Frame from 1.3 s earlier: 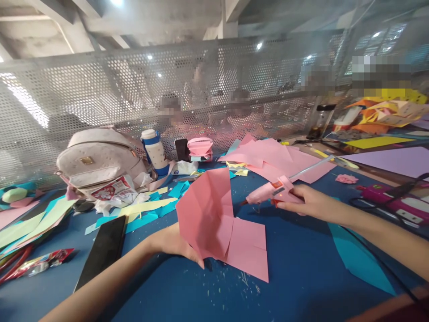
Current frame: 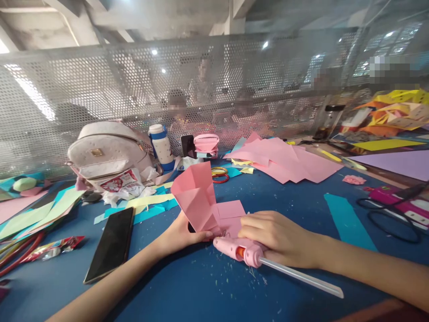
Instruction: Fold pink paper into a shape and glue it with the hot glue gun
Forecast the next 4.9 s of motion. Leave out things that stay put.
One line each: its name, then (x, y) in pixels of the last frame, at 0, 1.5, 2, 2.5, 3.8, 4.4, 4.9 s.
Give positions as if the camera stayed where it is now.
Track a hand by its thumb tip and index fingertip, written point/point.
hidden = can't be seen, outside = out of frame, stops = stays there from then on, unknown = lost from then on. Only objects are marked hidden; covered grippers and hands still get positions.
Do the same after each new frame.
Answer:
folded pink paper: (204, 204) (199, 201) (197, 202) (195, 202) stops
pink hot glue gun: (240, 250) (234, 240) (229, 238) hidden (221, 239) (222, 239) (225, 238)
left hand: (213, 234)/(210, 219) (194, 221)/(210, 223) (197, 222)/(196, 226) stops
right hand: (247, 250)/(252, 247) (242, 245)/(236, 240) (235, 244)/(227, 242) unknown

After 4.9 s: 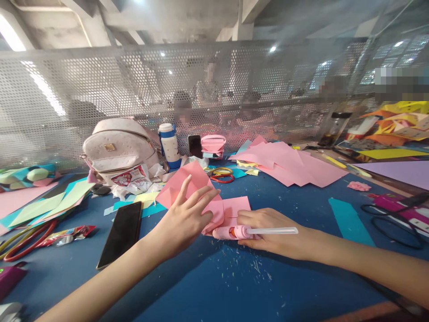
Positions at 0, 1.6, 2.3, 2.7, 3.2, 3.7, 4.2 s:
pink hot glue gun: (233, 233) (244, 232) (230, 228) (228, 229) (233, 229) (231, 230) (234, 229)
right hand: (239, 240)/(238, 238) (250, 241)/(254, 240) (235, 237)/(232, 235) (233, 237)/(227, 233) (239, 238)/(240, 236) (236, 240)/(234, 237) (240, 239)/(234, 236)

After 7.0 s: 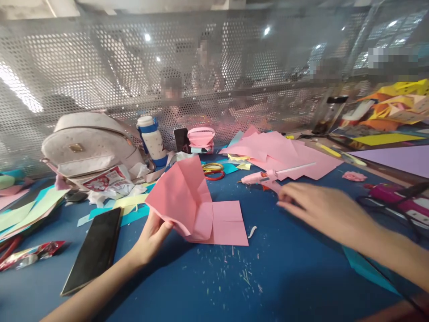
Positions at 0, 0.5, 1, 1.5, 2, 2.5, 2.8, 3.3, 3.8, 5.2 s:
small white scrap: (252, 232) (242, 218) hidden hidden hidden hidden hidden hidden hidden hidden
right hand: (278, 204)/(282, 204) (242, 221)/(243, 224) (199, 226)/(190, 230) (203, 228)/(203, 235) (207, 225)/(209, 235) (206, 227)/(206, 235) (207, 228)/(207, 234) (209, 229)/(212, 236) (212, 232)/(209, 241) (219, 217)/(214, 222)

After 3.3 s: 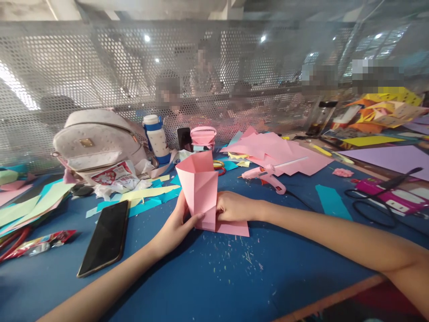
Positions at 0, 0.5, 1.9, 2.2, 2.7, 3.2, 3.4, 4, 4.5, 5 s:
folded pink paper: (202, 197) (203, 196) (210, 191) (208, 188) (213, 189) stops
left hand: (202, 210)/(192, 181) (202, 209)/(194, 182) (207, 213)/(198, 185) (200, 202)/(192, 180) (199, 203)/(197, 189) (191, 219)/(188, 221) (194, 240)/(197, 233) (194, 249)/(203, 232) stops
right hand: (214, 217)/(218, 222) (218, 219)/(216, 227) (224, 206)/(219, 210) (217, 207)/(216, 212) (203, 223)/(206, 212) (208, 214)/(217, 219) stops

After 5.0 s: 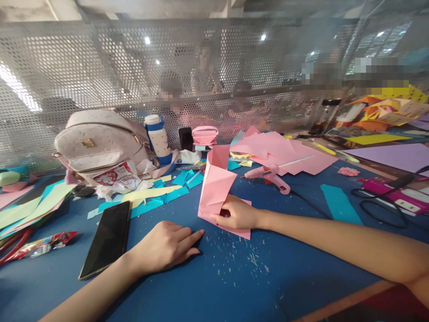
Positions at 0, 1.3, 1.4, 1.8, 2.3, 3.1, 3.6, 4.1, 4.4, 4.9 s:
left hand: (197, 251)/(204, 233) (197, 242)/(201, 227) (196, 238)/(200, 227) (199, 224)/(198, 224) (204, 223)/(198, 220) (200, 214)/(196, 221) (199, 213)/(190, 227) (202, 216)/(194, 223) (200, 214)/(197, 214) (199, 210)/(196, 211)

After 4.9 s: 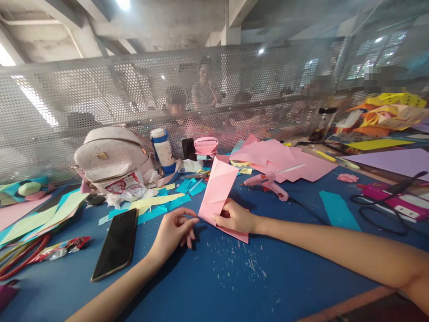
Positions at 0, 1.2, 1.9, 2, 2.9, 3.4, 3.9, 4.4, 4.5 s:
folded pink paper: (219, 197) (219, 198) (221, 198) (221, 199) (219, 198) (206, 201) (205, 207) (204, 216) (204, 215)
small white scrap: hidden hidden hidden hidden hidden hidden (228, 245) (236, 241) (236, 241)
left hand: (199, 216)/(196, 217) (208, 222)/(204, 227) (192, 208)/(188, 216) (190, 208)/(191, 212) outside (200, 227)/(188, 190) (191, 216)/(194, 207) (190, 211)/(190, 199) (185, 208)/(182, 188)
right hand: (211, 218)/(217, 221) (211, 222)/(217, 224) (212, 218)/(220, 225) (212, 219)/(220, 225) (210, 219)/(217, 224) (201, 243)/(204, 240) (239, 245)/(237, 249) (240, 237)/(234, 235) (240, 236)/(228, 232)

